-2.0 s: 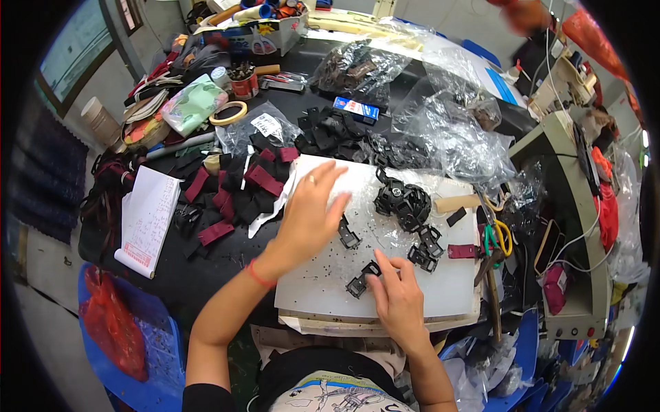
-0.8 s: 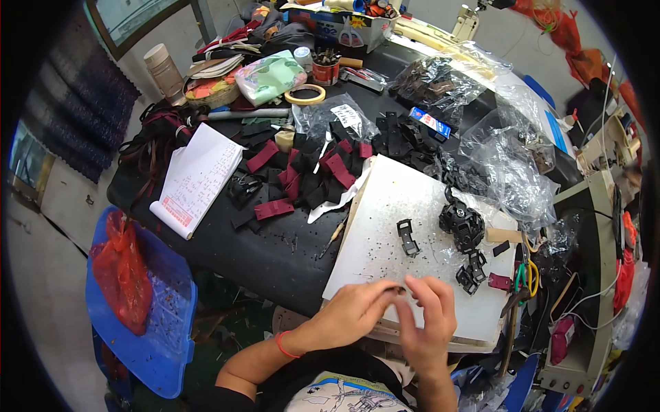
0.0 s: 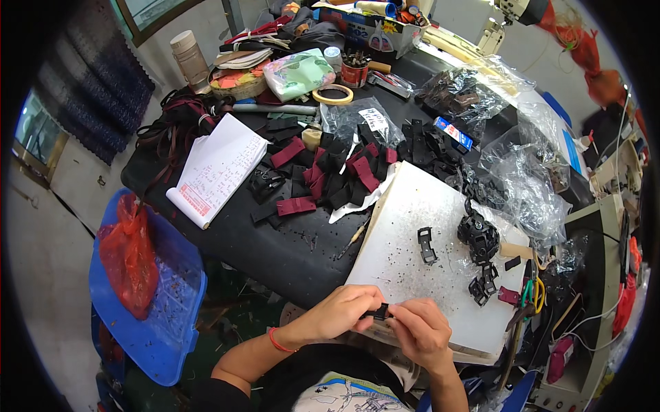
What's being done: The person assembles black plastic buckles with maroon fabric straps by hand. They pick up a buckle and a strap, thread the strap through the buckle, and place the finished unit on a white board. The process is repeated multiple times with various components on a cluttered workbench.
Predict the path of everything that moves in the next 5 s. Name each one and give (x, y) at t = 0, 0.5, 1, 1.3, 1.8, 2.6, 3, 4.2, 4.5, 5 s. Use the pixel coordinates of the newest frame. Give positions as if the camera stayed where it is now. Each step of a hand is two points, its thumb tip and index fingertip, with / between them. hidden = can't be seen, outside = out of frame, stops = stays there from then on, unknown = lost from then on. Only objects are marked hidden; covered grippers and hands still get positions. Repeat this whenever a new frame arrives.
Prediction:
black plastic buckle: (377, 312) (432, 287) (399, 307) (403, 297) (410, 292) (407, 297) (394, 312) (402, 306) (399, 305) (405, 298)
black fabric strap: (264, 213) (270, 207) (340, 240) (405, 284) (407, 288) (408, 293) (395, 307) (406, 298) (402, 299) (417, 285)
left hand: (373, 304)/(379, 316) (275, 217)/(277, 196) (341, 244)/(343, 230) (395, 279)/(404, 272) (405, 296)/(411, 277) (398, 305)/(401, 284) (387, 305)/(400, 297) (393, 317)/(404, 292) (392, 316)/(403, 288) (385, 295)/(388, 269)
right hand: (391, 320)/(393, 308) (413, 308)/(426, 298) (396, 314)/(403, 305) (407, 303)/(413, 292) (417, 294)/(419, 285) (408, 302)/(412, 291) (401, 316)/(403, 307) (406, 313)/(425, 293) (402, 309)/(414, 297) (403, 311)/(408, 298)

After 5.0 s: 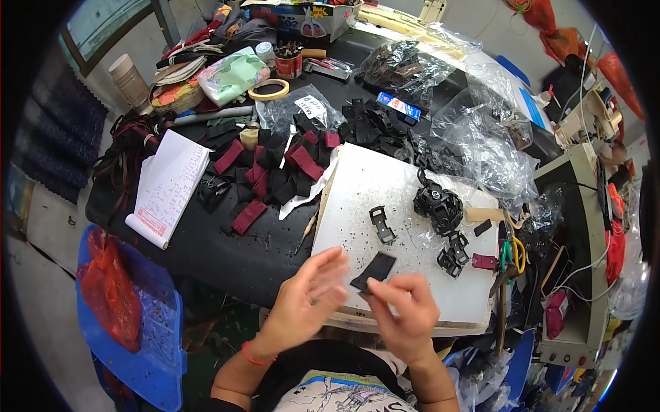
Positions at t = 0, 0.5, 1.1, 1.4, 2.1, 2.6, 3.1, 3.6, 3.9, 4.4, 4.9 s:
black plastic buckle: (366, 285) (349, 295) (345, 285) (351, 287) (391, 136) hidden hidden hidden hidden hidden hidden
black fabric strap: (376, 270) (351, 287) (350, 278) (356, 280) (394, 134) hidden hidden hidden hidden hidden hidden
black plastic buckle: hidden hidden hidden hidden hidden hidden hidden hidden (449, 300) (450, 294) (466, 285)
clear plastic bag of buckles: (436, 158) (436, 158) (436, 158) (436, 158) (436, 158) (436, 158) (444, 166) (469, 216) stops
pile of black plastic buckles: (438, 206) (438, 206) (438, 206) (438, 206) (433, 205) (405, 230) (417, 225) (421, 252) (414, 248) (416, 247) (419, 246)
left hand: (345, 286)/(345, 258) (359, 296)/(361, 288) (352, 293)/(351, 273) (346, 299)/(351, 271) (375, 142)/(383, 129) (414, 206)/(425, 196) (429, 167)/(421, 145) (420, 234)/(433, 216) (409, 241)/(413, 217) (399, 270)/(415, 241) (414, 320)/(427, 291)
right hand: (368, 299)/(368, 286) (364, 283)/(363, 270) (362, 269)/(365, 265) (370, 274)/(371, 267) (426, 211)/(442, 188) (408, 239)/(422, 209) (464, 150)/(467, 146) (493, 227)/(498, 219) (509, 200)/(519, 192) (446, 300)/(459, 289) (469, 293)/(474, 286)

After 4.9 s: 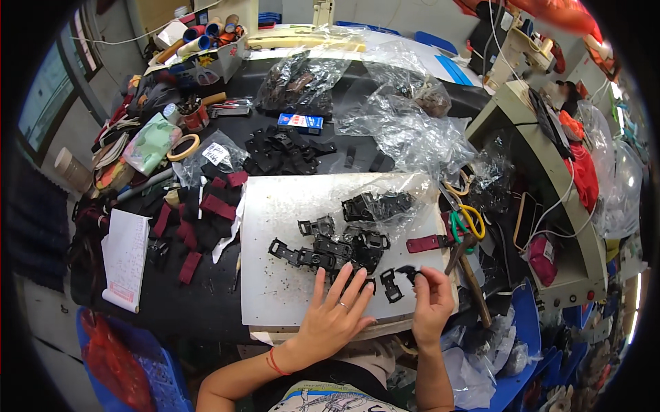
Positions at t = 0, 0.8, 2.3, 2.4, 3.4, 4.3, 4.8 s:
black plastic buckle: (409, 273) (314, 313) (290, 326) (294, 320) (303, 311) (314, 314) (306, 313)
black fabric strap: hidden hidden hidden hidden (299, 296) (324, 300) (308, 306)
left hand: (367, 322)/(368, 291) (316, 297)/(317, 321) (196, 283)/(197, 277) (182, 276)/(181, 271) (285, 298)/(295, 287) (304, 327)/(304, 302) (295, 310)/(306, 294)
right hand: (418, 279)/(421, 270) (334, 323)/(335, 307) (314, 332)/(311, 322) (315, 330)/(313, 321) (310, 316)/(310, 306) (323, 316)/(333, 302) (312, 319)/(317, 306)

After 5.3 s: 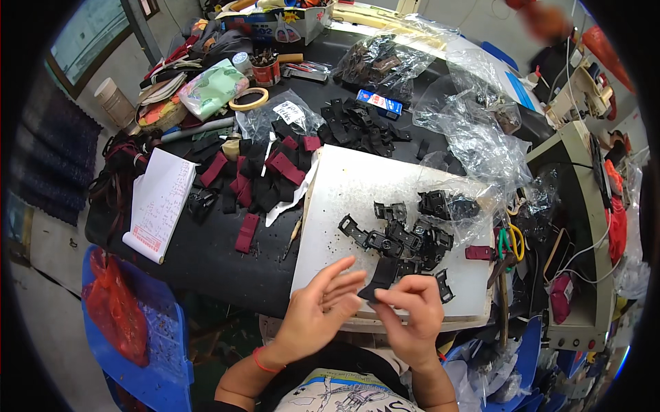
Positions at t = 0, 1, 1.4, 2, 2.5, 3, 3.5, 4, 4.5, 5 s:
black plastic buckle: (371, 295) (347, 295) (355, 290) (353, 289) hidden hidden hidden hidden hidden hidden
black fabric strap: (382, 277) (352, 287) (361, 283) (358, 286) hidden hidden hidden hidden hidden hidden
black plastic buckle: (444, 286) (444, 286) (444, 286) (444, 286) (442, 287) (372, 293) (363, 291) (355, 295) (333, 306) (337, 287)
left hand: (357, 294)/(356, 265) (356, 295)/(357, 285) (352, 307)/(354, 276) (338, 291)/(350, 276) (357, 139)/(351, 118) (373, 282)/(363, 296) (362, 276)/(354, 297) (358, 294)/(364, 283) (323, 292)/(330, 307) (209, 203)/(192, 192)
right hand: (372, 305)/(376, 294) (363, 289)/(365, 283) (378, 278)/(378, 280) (373, 293)/(379, 287) (446, 295)/(455, 285) (385, 298)/(396, 287) (376, 301)/(385, 287) (369, 292)/(370, 276) (349, 317)/(348, 301) (357, 298)/(361, 286)

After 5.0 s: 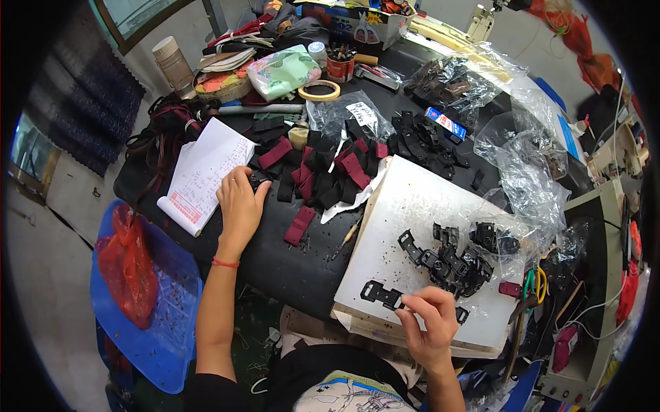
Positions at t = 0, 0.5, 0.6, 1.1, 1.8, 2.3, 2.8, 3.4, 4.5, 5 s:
black plastic buckle: (384, 296) (412, 291) (407, 298) (415, 297) (415, 382) (410, 318) (417, 306) (420, 318) (405, 311) (394, 307)
black fabric strap: hidden hidden hidden (293, 131) (274, 133) (415, 293) (418, 300) (424, 309) (410, 305) (401, 301)
pile of black and maroon straps: (321, 169) (321, 169) (320, 168) (349, 192) (343, 193) stops
small beige tape roll: (298, 136) (298, 136) (298, 136) (333, 168) (325, 168) stops
left hand: (264, 185)/(249, 171) (280, 137)/(267, 119) (284, 129)/(275, 117) (334, 198)/(323, 183) (285, 120)/(280, 114) (402, 283)/(410, 277) (404, 310)/(413, 295) (411, 332)/(423, 299) (404, 313)/(408, 307) (398, 308)/(402, 297)
right hand: (398, 310)/(408, 299) (386, 317)/(403, 307) (385, 321)/(400, 311) (396, 324)/(402, 308) outside/(409, 409) (408, 323)/(417, 311) (413, 316)/(432, 291) (421, 324)/(433, 313) (417, 310)/(418, 295) (414, 302)/(415, 298)

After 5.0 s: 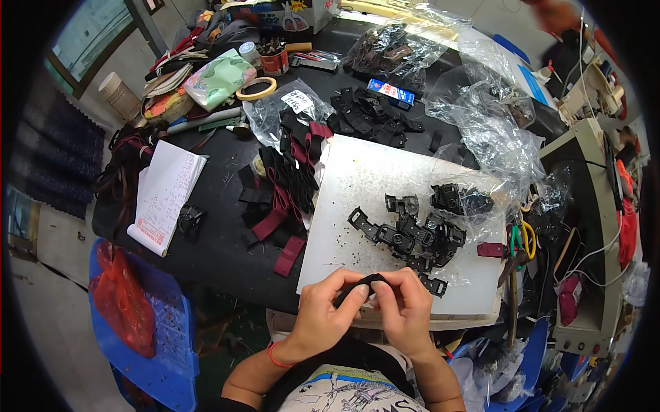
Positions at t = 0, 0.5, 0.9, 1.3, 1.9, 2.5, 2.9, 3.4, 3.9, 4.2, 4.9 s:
black plastic buckle: (356, 291) (356, 290) (381, 283) hidden hidden hidden hidden hidden hidden hidden hidden
black fabric strap: (361, 284) (361, 287) (386, 282) hidden hidden hidden hidden hidden hidden hidden hidden
black plastic buckle: (433, 284) (433, 284) (433, 284) (438, 286) (365, 290) (364, 268) (343, 293) (340, 298) (372, 282) (371, 284) (356, 292)
maroon fabric strap: (289, 255) (289, 255) (289, 255) (289, 255) (289, 255) (289, 255) (289, 255) (289, 255) (292, 253) (277, 264) (352, 280)
left hand: (362, 292)/(364, 279) (352, 299)/(358, 271) (365, 274)/(379, 257) (391, 205)/(391, 179) (353, 267)/(346, 285) (359, 271)/(367, 262) (344, 291)/(344, 291) (337, 298)/(338, 295) (295, 259)/(282, 244) (288, 258)/(272, 260) (345, 285)/(352, 271)
right hand: (376, 283)/(377, 278) (377, 295)/(384, 282) (398, 296)/(410, 283) (436, 292)/(448, 280) (380, 303)/(385, 284) (367, 294)/(376, 285) (360, 298)/(362, 283) (359, 305)/(359, 293) (370, 294)/(377, 281) (370, 296)/(376, 286) (359, 296)/(365, 283)

